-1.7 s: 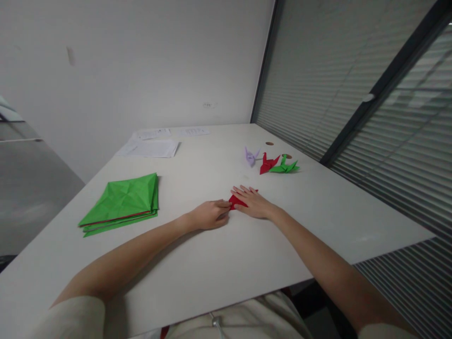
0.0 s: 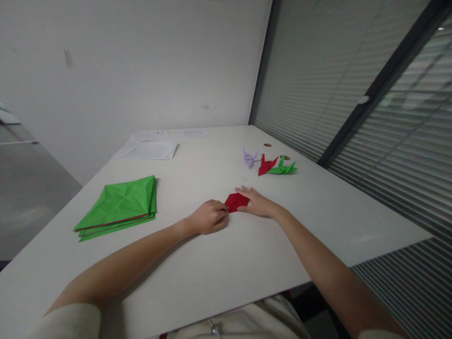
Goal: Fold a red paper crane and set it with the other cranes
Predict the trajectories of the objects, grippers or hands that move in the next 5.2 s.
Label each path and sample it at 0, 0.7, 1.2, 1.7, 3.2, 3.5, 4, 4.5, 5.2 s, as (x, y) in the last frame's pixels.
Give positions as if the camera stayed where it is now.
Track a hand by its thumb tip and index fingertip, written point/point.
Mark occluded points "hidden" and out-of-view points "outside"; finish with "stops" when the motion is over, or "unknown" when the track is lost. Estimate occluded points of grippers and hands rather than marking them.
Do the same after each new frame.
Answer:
red origami paper: (236, 202) (229, 204) (229, 203) (231, 197) (226, 203) (228, 204) (234, 207) stops
left hand: (227, 219)/(228, 217) (229, 215)/(228, 207) (224, 205)/(225, 205) (226, 206)/(230, 195) (223, 209)/(224, 210) (225, 213)/(227, 213) (230, 231)/(235, 221) (228, 227)/(236, 218) (228, 226)/(234, 224)
right hand: (237, 209)/(234, 189) (232, 211)/(227, 203) (232, 206)/(228, 202) (237, 194)/(234, 185) (229, 208)/(226, 209) (231, 206)/(229, 209) (235, 205)/(237, 208) (238, 208)/(237, 209) (233, 204)/(238, 204)

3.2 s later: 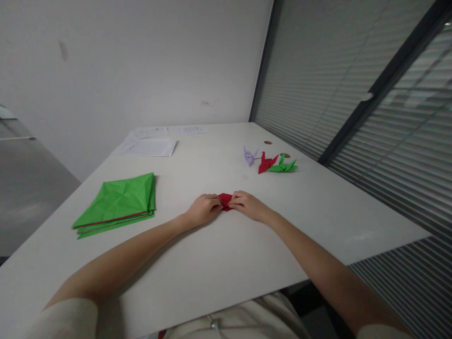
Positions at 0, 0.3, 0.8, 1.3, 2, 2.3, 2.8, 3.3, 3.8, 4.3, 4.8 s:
left hand: (223, 207)/(223, 209) (225, 211)/(226, 211) (230, 230)/(235, 219) (228, 226)/(236, 216) (227, 225)/(233, 222) (226, 225)/(232, 223) (226, 224)/(230, 223) (228, 222)/(236, 213) (226, 222)/(231, 223) stops
right hand: (229, 206)/(225, 208) (230, 204)/(228, 207) (235, 203)/(237, 206) (237, 206)/(237, 207) (233, 202)/(237, 202) stops

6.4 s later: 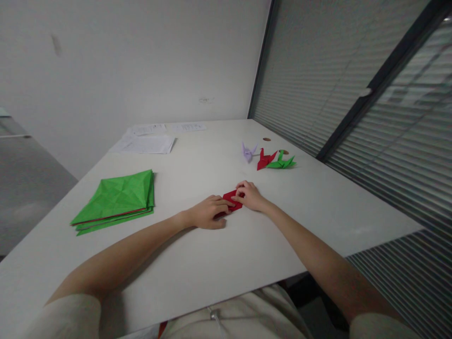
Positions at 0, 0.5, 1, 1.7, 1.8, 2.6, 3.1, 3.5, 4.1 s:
left hand: (223, 224)/(228, 218) (224, 223)/(228, 218) (225, 222)/(229, 218) (224, 223)/(227, 218) (224, 223)/(228, 218) (224, 223)/(229, 219) (224, 222)/(230, 219) (225, 222)/(236, 211) (222, 218)/(233, 209)

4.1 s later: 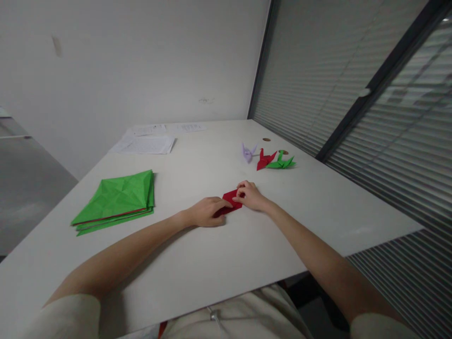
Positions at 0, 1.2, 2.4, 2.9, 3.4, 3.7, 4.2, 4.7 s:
red origami paper: (232, 201) (232, 199) (233, 199) (233, 199) (233, 199) (228, 197) (225, 195) (223, 196)
left hand: (222, 218)/(233, 209) (226, 223)/(239, 207) (227, 225)/(238, 209) (227, 226)/(238, 208) (228, 224)/(239, 205) (228, 215)/(228, 205) (229, 210)/(224, 202) (223, 204)/(225, 197)
right hand: (233, 199)/(237, 199) (233, 198)/(237, 200) (238, 194)/(245, 193) (236, 199)/(240, 188) (241, 192)/(231, 192) (238, 194)/(227, 191) (236, 201)/(225, 197) (228, 202)/(222, 199)

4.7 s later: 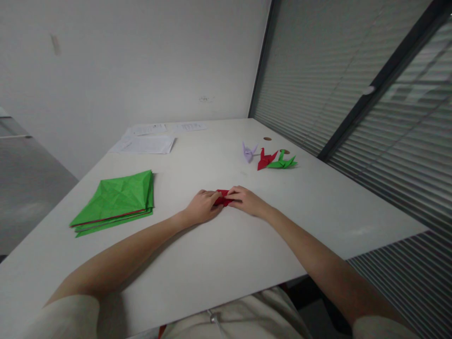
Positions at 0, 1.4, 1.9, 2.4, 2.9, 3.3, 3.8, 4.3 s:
left hand: (223, 205)/(224, 199) (221, 207)/(224, 208) (223, 213)/(225, 212) (223, 214)/(226, 214) (223, 214)/(225, 215) (224, 216)/(224, 216) stops
right hand: (227, 204)/(221, 200) (231, 209)/(226, 203) (231, 206)/(229, 204) (232, 205)/(230, 204) (232, 205)/(231, 205) (231, 201)/(234, 200) (231, 200)/(236, 200) (236, 211)/(235, 204)

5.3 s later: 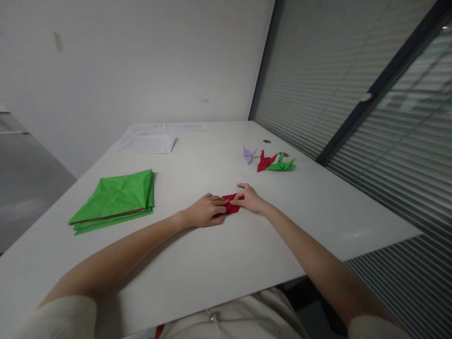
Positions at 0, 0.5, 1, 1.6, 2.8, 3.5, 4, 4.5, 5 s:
left hand: (225, 218)/(227, 217) (225, 218)/(227, 217) (223, 219)/(232, 208) (225, 219)/(227, 217) (223, 220)/(232, 213) (224, 218)/(231, 212) (223, 220)/(229, 214) (225, 223)/(228, 215) (224, 217)/(230, 212)
right hand: (230, 202)/(233, 203) (229, 201)/(234, 203) (230, 202)/(238, 202) (230, 200)/(238, 201) (231, 206)/(238, 201) (239, 198)/(242, 194) (237, 198)/(243, 193) (243, 192)/(243, 189) (233, 212)/(228, 205)

